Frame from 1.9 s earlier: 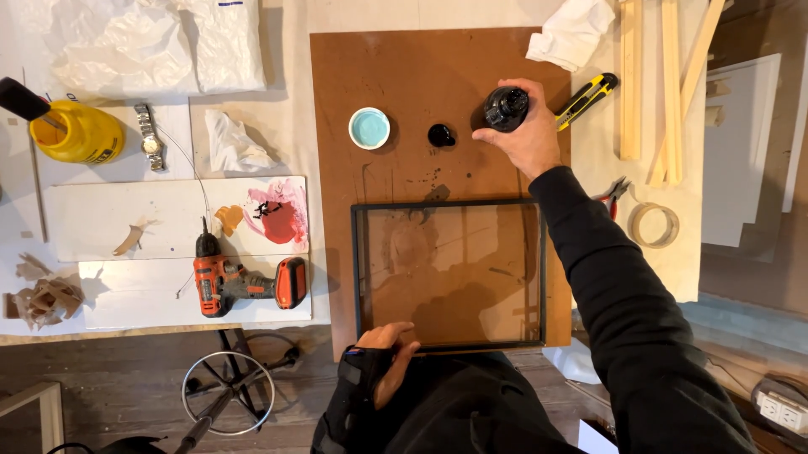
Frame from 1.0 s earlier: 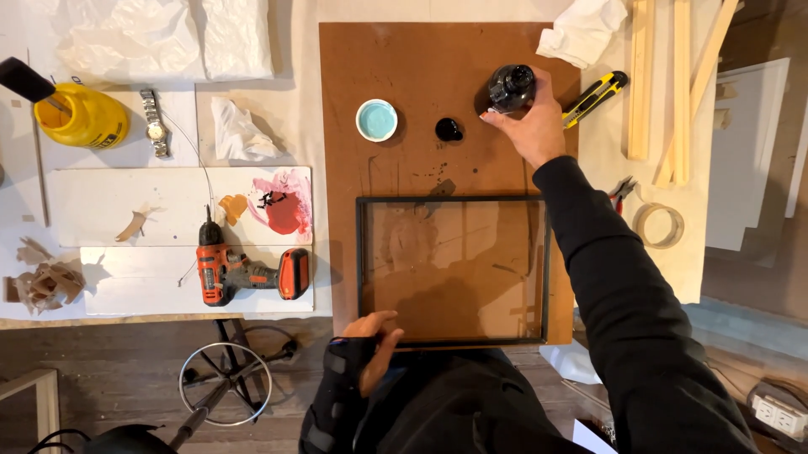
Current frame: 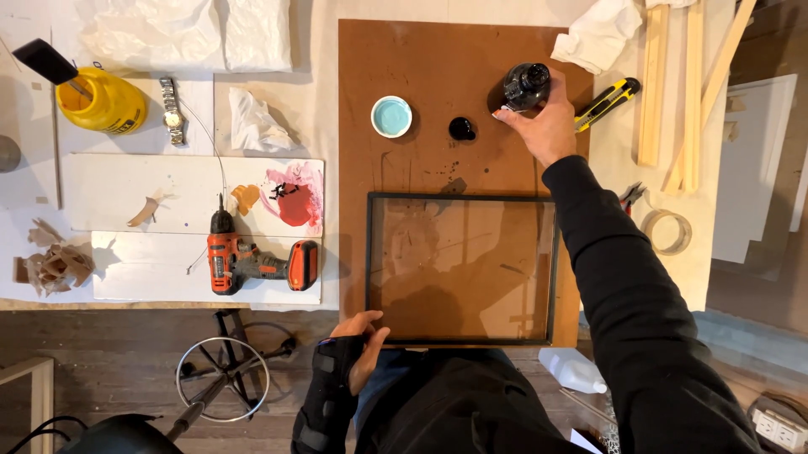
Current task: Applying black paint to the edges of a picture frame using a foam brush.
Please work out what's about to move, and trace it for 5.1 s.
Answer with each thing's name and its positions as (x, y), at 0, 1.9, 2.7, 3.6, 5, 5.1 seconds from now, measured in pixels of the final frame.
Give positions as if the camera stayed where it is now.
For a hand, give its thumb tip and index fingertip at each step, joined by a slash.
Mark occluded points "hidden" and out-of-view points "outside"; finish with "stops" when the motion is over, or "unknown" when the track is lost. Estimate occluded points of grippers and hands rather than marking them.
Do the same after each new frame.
black foam brush with wooden handle: (59, 72) hidden (419, 227) (490, 136) (489, 133) (489, 127)
black paint bottle: (524, 88) (499, 81) stops
right hand: (500, 114)/(536, 73) (439, 282)/(447, 272) (439, 248)/(438, 235) (496, 147)/(501, 146) stops

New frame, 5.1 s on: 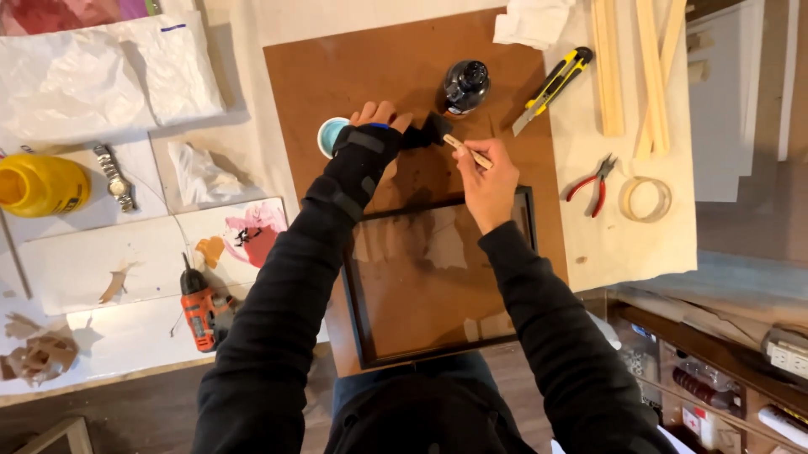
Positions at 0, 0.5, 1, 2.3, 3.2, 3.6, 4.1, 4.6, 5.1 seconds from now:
black foam brush with wooden handle: (454, 141) (439, 141) (439, 141) (440, 161) (462, 165) (451, 165) (433, 160) (434, 169) (466, 147)
left hand: (395, 136)/(407, 120) (374, 138)/(382, 119) (362, 150)/(370, 126) (360, 327)/(355, 312) (349, 354)/(341, 339) stops
right hand: (463, 151)/(468, 149) (451, 146)/(457, 144) (441, 145)/(448, 143) (449, 173)/(456, 168) (498, 164)/(487, 179) (469, 174)/(472, 166) (448, 167)/(452, 161) (447, 170)/(453, 164) (493, 157)/(487, 155)

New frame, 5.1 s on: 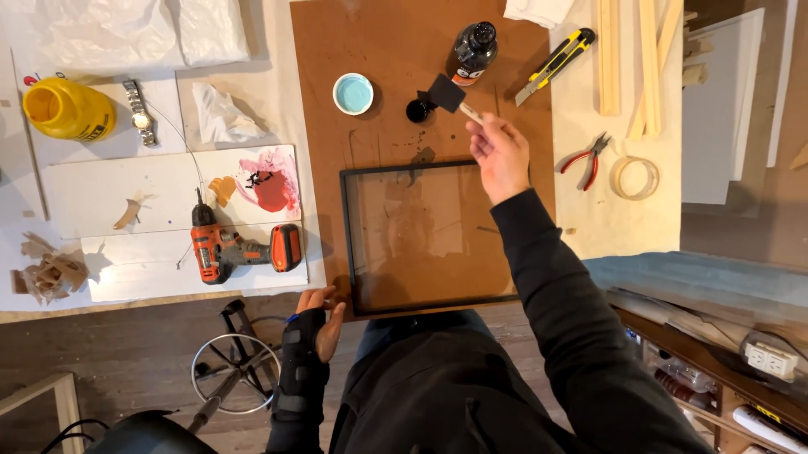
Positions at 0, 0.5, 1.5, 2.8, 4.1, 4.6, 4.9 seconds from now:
black foam brush with wooden handle: (463, 107) (561, 210) (580, 261) (626, 344) (449, 279) (420, 279) (487, 288)
black picture frame with glass: (436, 237) (426, 236) (433, 246) (434, 247) (401, 225) stops
left hand: (341, 305)/(332, 286) (339, 316)/(326, 287) (324, 321)/(318, 290) (278, 279)/(273, 249) (272, 257)/(259, 239) stops
right hand: (487, 117)/(482, 117) (584, 225)/(573, 224) (607, 277)/(588, 278) (671, 371)/(660, 356) (475, 284)/(487, 287) (447, 285)/(456, 283) (518, 297)/(523, 301)

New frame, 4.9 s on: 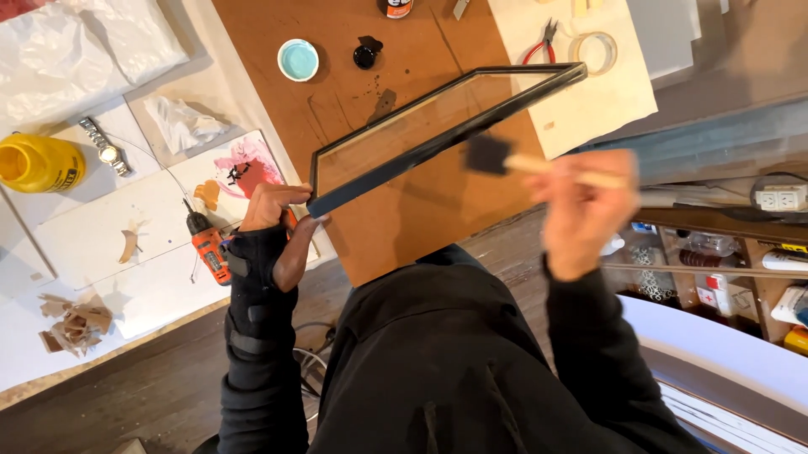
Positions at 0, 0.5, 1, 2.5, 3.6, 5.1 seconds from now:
black foam brush with wooden handle: (533, 165) (480, 187) (469, 190) (547, 147) (560, 152) (562, 133)
left hand: (321, 215)/(304, 200) (320, 217)/(303, 201) (320, 217)/(301, 202) (305, 224)/(301, 200) (305, 229)/(306, 205) (319, 219)/(308, 206)
right hand: (566, 159)/(570, 166) (514, 184)/(522, 179) (499, 186)/(506, 185) (549, 148)/(553, 163) (594, 145)/(603, 152) (602, 118)/(606, 129)

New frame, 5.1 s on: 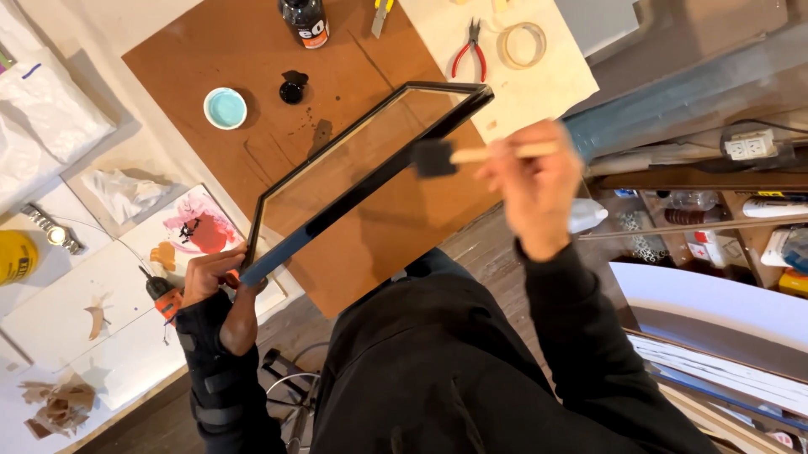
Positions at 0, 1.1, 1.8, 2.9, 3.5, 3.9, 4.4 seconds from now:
black foam brush with wooden handle: (477, 155) (522, 138) (556, 125) (582, 106) (576, 88) (579, 103) (492, 159)
right hand: (512, 136)/(520, 145) (575, 114)/(579, 131) (592, 104)/(598, 118) (609, 87)/(610, 106) (608, 68)/(608, 91) (614, 91)/(622, 108) (485, 168)/(518, 176)

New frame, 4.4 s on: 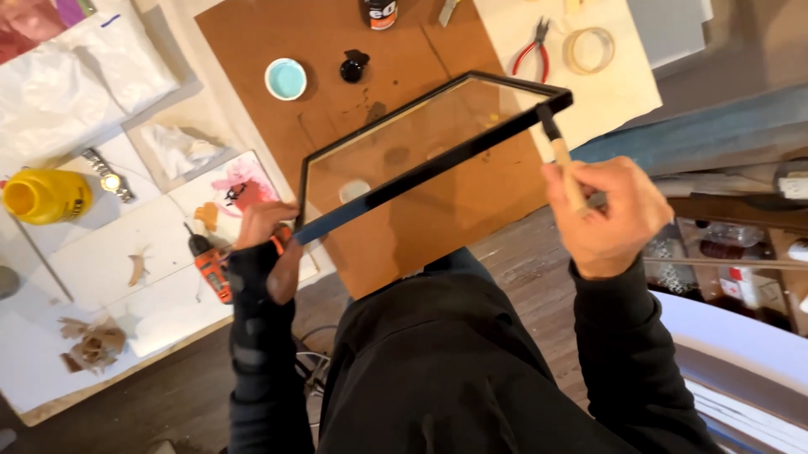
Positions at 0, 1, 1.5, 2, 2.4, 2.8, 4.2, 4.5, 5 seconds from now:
black foam brush with wooden handle: (561, 154) (408, 220) (364, 281) (385, 246) (305, 345) (276, 389) (359, 281) (278, 398) (315, 345)
black picture frame with glass: (419, 151) (388, 155) (401, 148) (404, 154) (401, 155) stops
left hand: (297, 239)/(293, 214) (301, 250)/(290, 239) (310, 253)/(292, 238) stops
right hand: (551, 162)/(587, 174) (396, 234)/(421, 246) (345, 309)/(361, 313) (367, 290)/(392, 294) (291, 377)/(314, 372) (278, 412)/(282, 407) (335, 309)/(351, 314) (288, 403)/(290, 403) (302, 401)/(321, 391)

